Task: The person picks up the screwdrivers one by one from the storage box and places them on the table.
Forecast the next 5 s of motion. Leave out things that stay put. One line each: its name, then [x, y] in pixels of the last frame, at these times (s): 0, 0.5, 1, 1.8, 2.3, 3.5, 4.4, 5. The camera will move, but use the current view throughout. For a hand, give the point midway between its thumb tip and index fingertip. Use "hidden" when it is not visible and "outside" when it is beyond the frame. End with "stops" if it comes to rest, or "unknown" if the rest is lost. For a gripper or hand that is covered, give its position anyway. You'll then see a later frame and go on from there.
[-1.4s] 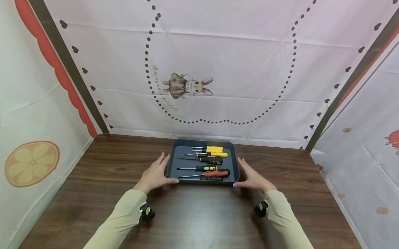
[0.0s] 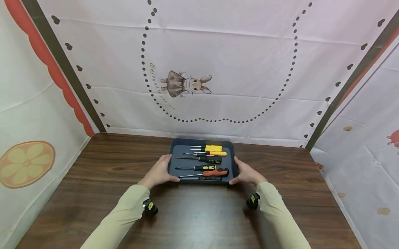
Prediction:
yellow-handled screwdriver: [209, 147] [209, 147] [209, 147] [209, 147] [213, 147] [215, 148] [214, 144] [202, 142]
left hand: [168, 165] [179, 152] [196, 146] [200, 146] [203, 145] [204, 148] [203, 144] [190, 140]

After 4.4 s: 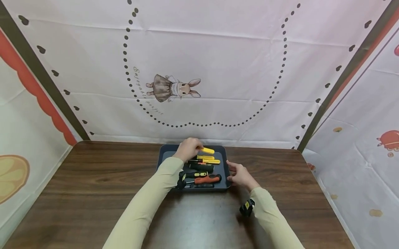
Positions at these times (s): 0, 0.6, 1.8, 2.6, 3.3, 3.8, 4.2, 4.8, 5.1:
yellow-handled screwdriver: [206, 150] [192, 148] [147, 152] [147, 154] [149, 156] [148, 156] [148, 156] [144, 158] [144, 158]
left hand: [194, 149] [180, 146] [138, 151] [137, 155] [139, 156] [139, 156] [140, 155] [148, 147] [166, 143]

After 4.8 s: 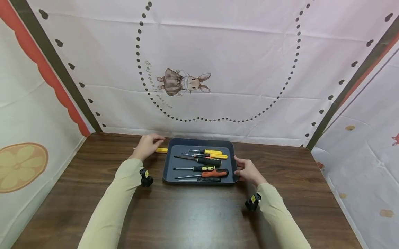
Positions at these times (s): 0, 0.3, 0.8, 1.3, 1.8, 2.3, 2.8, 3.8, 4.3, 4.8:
yellow-handled screwdriver: [208, 151] [208, 151] [208, 151] [208, 151] [214, 152] [214, 152] [214, 151] [200, 145] [174, 144] [159, 149]
left hand: [157, 140] [174, 136] [198, 141] [206, 146] [205, 149] [204, 151] [203, 149] [190, 144] [165, 144] [150, 148]

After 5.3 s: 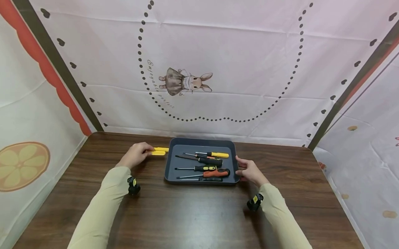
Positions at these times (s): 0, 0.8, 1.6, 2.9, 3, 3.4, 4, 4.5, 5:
left hand: [146, 152] [148, 154] [148, 154] [186, 138] [192, 139] [207, 146] [211, 152] stops

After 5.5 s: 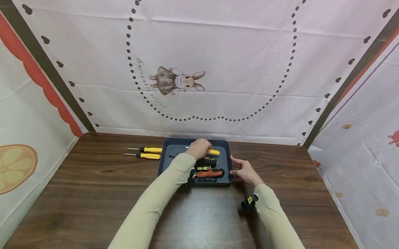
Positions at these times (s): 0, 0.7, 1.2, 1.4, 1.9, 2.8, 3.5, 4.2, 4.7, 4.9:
yellow-handled screwdriver: [211, 151] [194, 147] [178, 149] [171, 149] [153, 152] [145, 162] [145, 164] [144, 164] [140, 165] [140, 165]
left hand: [203, 151] [185, 146] [171, 148] [164, 149] [147, 151] [140, 160] [141, 162] [142, 162] [146, 154] [155, 150]

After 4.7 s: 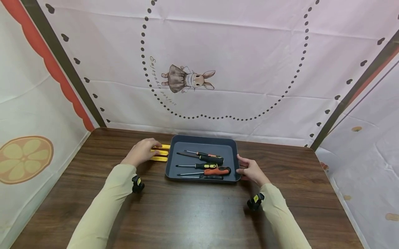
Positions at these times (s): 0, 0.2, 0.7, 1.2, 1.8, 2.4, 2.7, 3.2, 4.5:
small orange and black screwdriver: [204, 154] [204, 154] [204, 154] [204, 154] [211, 155] [211, 155] [211, 151] [200, 147] [157, 159]
left hand: [155, 150] [164, 146] [192, 144] [201, 151] [201, 154] [201, 154] [200, 149] [189, 146] [146, 157]

